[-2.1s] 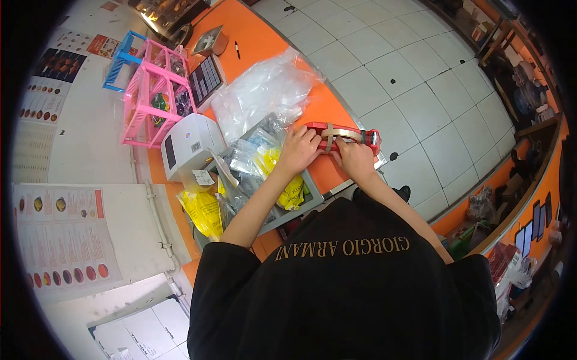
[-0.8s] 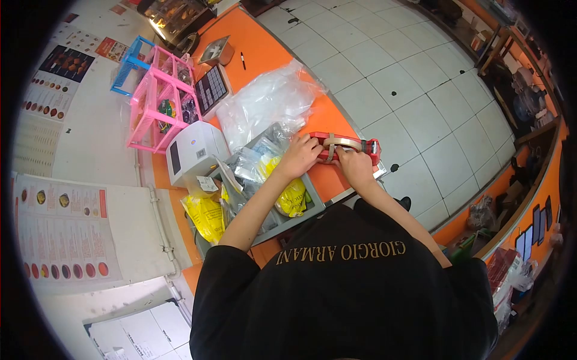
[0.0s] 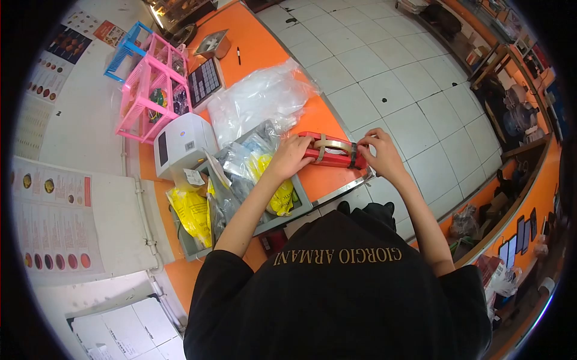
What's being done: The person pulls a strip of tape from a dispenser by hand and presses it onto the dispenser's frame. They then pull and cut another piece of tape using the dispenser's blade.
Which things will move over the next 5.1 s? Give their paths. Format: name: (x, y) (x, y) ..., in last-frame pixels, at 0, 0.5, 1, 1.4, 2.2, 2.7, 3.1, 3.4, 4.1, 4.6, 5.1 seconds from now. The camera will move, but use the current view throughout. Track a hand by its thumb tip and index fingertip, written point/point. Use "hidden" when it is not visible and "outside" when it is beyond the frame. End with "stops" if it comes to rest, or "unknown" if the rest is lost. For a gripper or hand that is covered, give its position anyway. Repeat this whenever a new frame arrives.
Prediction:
short strip of clear tape: hidden hidden hidden hidden (364, 148) (369, 150) (371, 151) (370, 151) (381, 158) (316, 166) (309, 160)
left hand: (312, 157)/(312, 139) (310, 157)/(310, 136) (311, 156)/(310, 138) (312, 156)/(310, 139) (330, 150)/(340, 143) (344, 148)/(349, 143) (340, 154)/(343, 150) (339, 153)/(343, 148) (343, 153)/(345, 145) (314, 169)/(310, 159) (307, 166)/(301, 158)
right hand: (364, 144)/(363, 140) (360, 148)/(365, 148) (371, 147)/(376, 148) (377, 148)/(383, 151) (368, 146)/(373, 148) (377, 147)/(384, 153) (375, 150)/(380, 154) (372, 149)/(377, 150) (380, 156)/(387, 155) (320, 168)/(323, 164) (318, 160)/(312, 156)

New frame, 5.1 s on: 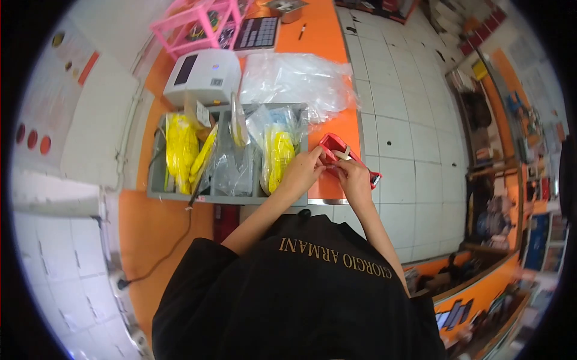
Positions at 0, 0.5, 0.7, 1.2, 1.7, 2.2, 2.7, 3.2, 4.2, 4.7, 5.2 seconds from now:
left hand: (324, 166)/(322, 156) (333, 175)/(327, 168) (326, 168)/(321, 163) (317, 163)/(317, 161) (323, 161)/(323, 162) (321, 160)/(319, 161) (327, 160)/(319, 159) (356, 159)/(324, 160) (347, 162)/(328, 161) (355, 166)/(320, 159) (362, 188)/(326, 165)
right hand: (337, 166)/(335, 160) (337, 165)/(338, 159) (332, 164)/(334, 159) (321, 162)/(315, 150) (323, 163)/(317, 148) (325, 160)/(324, 146) (337, 144)/(332, 133) (332, 142)/(331, 131) (329, 141)/(330, 135) (332, 140)/(331, 134) (371, 156)/(365, 157)

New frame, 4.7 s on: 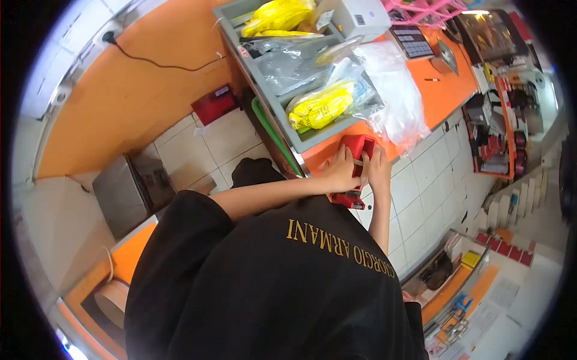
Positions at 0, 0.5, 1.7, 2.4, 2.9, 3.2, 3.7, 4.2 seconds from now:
red tape dispenser: (353, 171) (353, 171) (361, 171) (372, 154) (379, 161) (379, 167) stops
short strip of clear tape: (358, 163) (358, 163) (364, 161) (363, 149) (363, 157) stops
left hand: (359, 180)/(344, 146) (342, 198)/(342, 154) (341, 172)/(337, 154) (367, 163)/(384, 143) (378, 154)/(388, 151) (376, 156)/(389, 156) (372, 162)/(388, 156) (373, 150)/(380, 146)
right hand: (370, 145)/(373, 143) (375, 190)/(368, 186) (340, 192)/(366, 188) (377, 167)/(390, 150) (340, 217)/(356, 215) (333, 232)/(348, 231) (324, 232)/(337, 233) (318, 233)/(330, 234)

